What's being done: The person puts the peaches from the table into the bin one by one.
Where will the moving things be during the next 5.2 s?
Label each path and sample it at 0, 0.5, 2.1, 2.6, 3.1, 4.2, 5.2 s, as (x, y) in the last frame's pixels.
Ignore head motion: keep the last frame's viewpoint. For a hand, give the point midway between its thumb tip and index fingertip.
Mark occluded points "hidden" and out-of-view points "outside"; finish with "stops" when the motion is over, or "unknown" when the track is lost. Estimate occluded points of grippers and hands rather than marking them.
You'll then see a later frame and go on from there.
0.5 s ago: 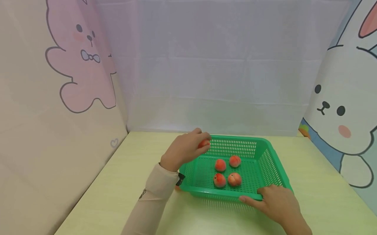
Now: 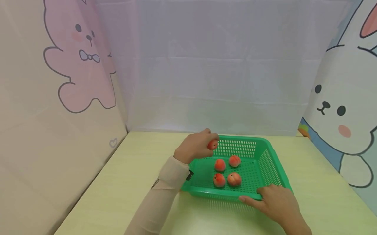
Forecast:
red-pink peach: (212, 144) (214, 148) (208, 168) (208, 169) stops
left hand: (214, 147) (211, 150) (207, 166) (207, 166) (207, 164) (174, 151) (166, 187)

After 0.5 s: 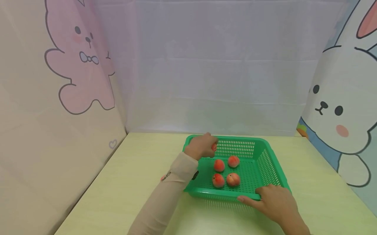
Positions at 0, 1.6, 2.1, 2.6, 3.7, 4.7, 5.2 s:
red-pink peach: (213, 148) (207, 169) (207, 169) stops
left hand: (210, 151) (206, 167) (206, 167) (206, 165) (173, 151) (165, 188) (163, 193)

